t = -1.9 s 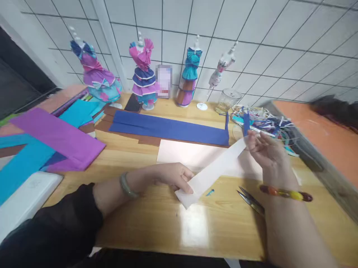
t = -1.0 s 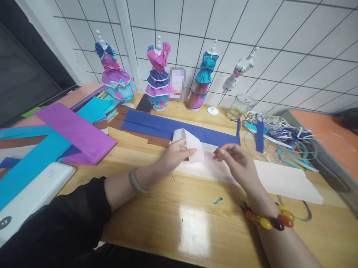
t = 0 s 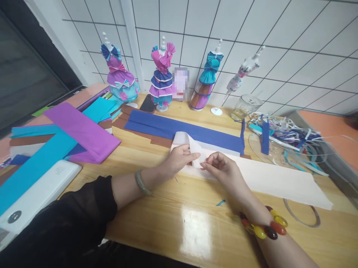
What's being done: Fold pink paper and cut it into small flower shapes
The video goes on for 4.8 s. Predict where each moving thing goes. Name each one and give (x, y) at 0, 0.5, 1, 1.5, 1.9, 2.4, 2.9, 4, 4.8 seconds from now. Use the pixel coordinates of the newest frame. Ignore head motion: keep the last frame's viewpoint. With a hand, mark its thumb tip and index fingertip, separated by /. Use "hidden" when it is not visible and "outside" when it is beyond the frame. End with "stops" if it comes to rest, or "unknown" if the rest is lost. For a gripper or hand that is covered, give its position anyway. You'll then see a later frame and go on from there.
left hand: (201, 154)/(201, 151) (202, 155)/(201, 154) (202, 154)/(201, 152) (203, 157)/(202, 152) (204, 159)/(204, 156) (204, 159)/(203, 159) (194, 143)/(197, 136) (199, 161)/(200, 146) (200, 162)/(200, 153)
right hand: (203, 164)/(209, 164) (202, 163)/(209, 163) (197, 166)/(210, 161) (203, 161)/(209, 153) (208, 158)/(212, 147) (206, 160)/(209, 149) (200, 166)/(202, 151) (206, 164)/(198, 162) (205, 165)/(199, 164)

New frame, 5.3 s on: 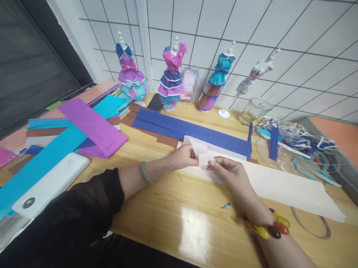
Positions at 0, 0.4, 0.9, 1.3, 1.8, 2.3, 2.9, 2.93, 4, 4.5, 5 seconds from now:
left hand: (207, 166)/(210, 150) (204, 160)/(208, 152) (205, 155)/(204, 155) (206, 154)/(205, 151) (205, 155)/(206, 152) (205, 153)/(206, 152) (207, 159)/(206, 155) (207, 159)/(206, 155) (210, 172)/(209, 163) (209, 173)/(210, 162) (209, 169)/(207, 161)

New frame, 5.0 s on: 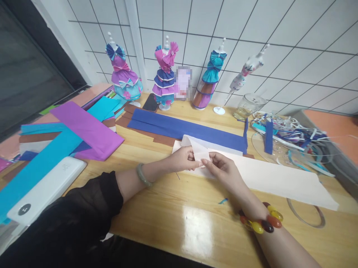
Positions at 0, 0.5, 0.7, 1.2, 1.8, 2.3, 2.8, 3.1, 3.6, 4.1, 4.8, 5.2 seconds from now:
left hand: (205, 166)/(204, 159) (202, 159)/(205, 143) (201, 157)/(202, 138) (200, 155)/(199, 137) (201, 156)/(201, 138) (201, 159)/(204, 143) (200, 156)/(205, 149) (200, 152)/(204, 150) (199, 148)/(200, 157) (201, 152)/(202, 156) (201, 153)/(203, 150) (202, 154)/(203, 152)
right hand: (204, 161)/(201, 160) (202, 164)/(198, 163) (202, 163)/(199, 162) (202, 162)/(200, 163) (201, 168)/(210, 178) (207, 164)/(201, 159) (205, 166)/(201, 163) (203, 165)/(204, 171) (203, 163)/(206, 170) (203, 163)/(206, 170) (205, 160)/(206, 163) (204, 161)/(208, 156)

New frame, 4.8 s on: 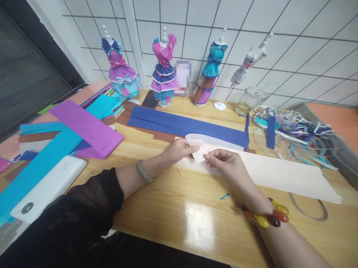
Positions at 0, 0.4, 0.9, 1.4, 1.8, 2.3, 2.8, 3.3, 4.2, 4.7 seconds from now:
pale pink paper strip: (201, 149) (201, 149) (201, 149) (201, 147) (208, 169) (202, 144) stops
left hand: (202, 149)/(204, 146) (202, 149)/(203, 148) (202, 151)/(204, 148) (205, 159)/(208, 144) (205, 190)/(219, 181) (204, 155)/(205, 137) (203, 150)/(202, 143) (204, 153)/(203, 154) (203, 151)/(201, 150) (203, 151)/(202, 149)
right hand: (206, 155)/(207, 159) (205, 157)/(209, 152) (204, 158)/(206, 147) (206, 155)/(201, 149) (224, 144)/(224, 131) (219, 149)/(220, 136) (203, 157)/(205, 142) (207, 155)/(207, 141) (202, 160)/(204, 143) (207, 153)/(206, 141)

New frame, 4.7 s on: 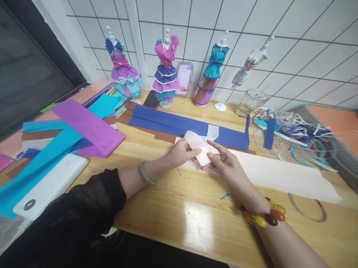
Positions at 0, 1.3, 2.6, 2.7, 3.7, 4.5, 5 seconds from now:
left hand: (204, 151)/(203, 149) (204, 159)/(205, 153) (202, 149)/(203, 152) (202, 149)/(203, 151) (202, 148)/(203, 148) (203, 149)/(204, 148) (205, 152)/(205, 149)
right hand: (208, 153)/(207, 141) (208, 157)/(207, 160) (206, 156)/(207, 163) (206, 157)/(207, 163) (208, 155)/(210, 149) (204, 157)/(207, 144) (206, 157)/(206, 146)

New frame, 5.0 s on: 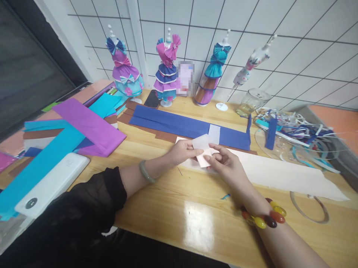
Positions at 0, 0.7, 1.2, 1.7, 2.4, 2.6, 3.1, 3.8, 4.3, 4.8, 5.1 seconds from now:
left hand: (206, 152)/(206, 149) (207, 158)/(209, 152) (203, 152)/(205, 149) (204, 153)/(202, 155) (203, 145)/(211, 147) (202, 143)/(210, 147) (205, 147)/(208, 152) (203, 146)/(206, 150) (204, 146)/(206, 149) stops
right hand: (207, 156)/(207, 145) (211, 155)/(210, 145) (212, 160)/(207, 154) (212, 161)/(206, 158) (206, 159)/(209, 167) (207, 158)/(209, 165) (207, 158)/(209, 166) (207, 154)/(209, 158) (208, 153)/(212, 154) (207, 155)/(210, 146) (207, 157)/(209, 146)

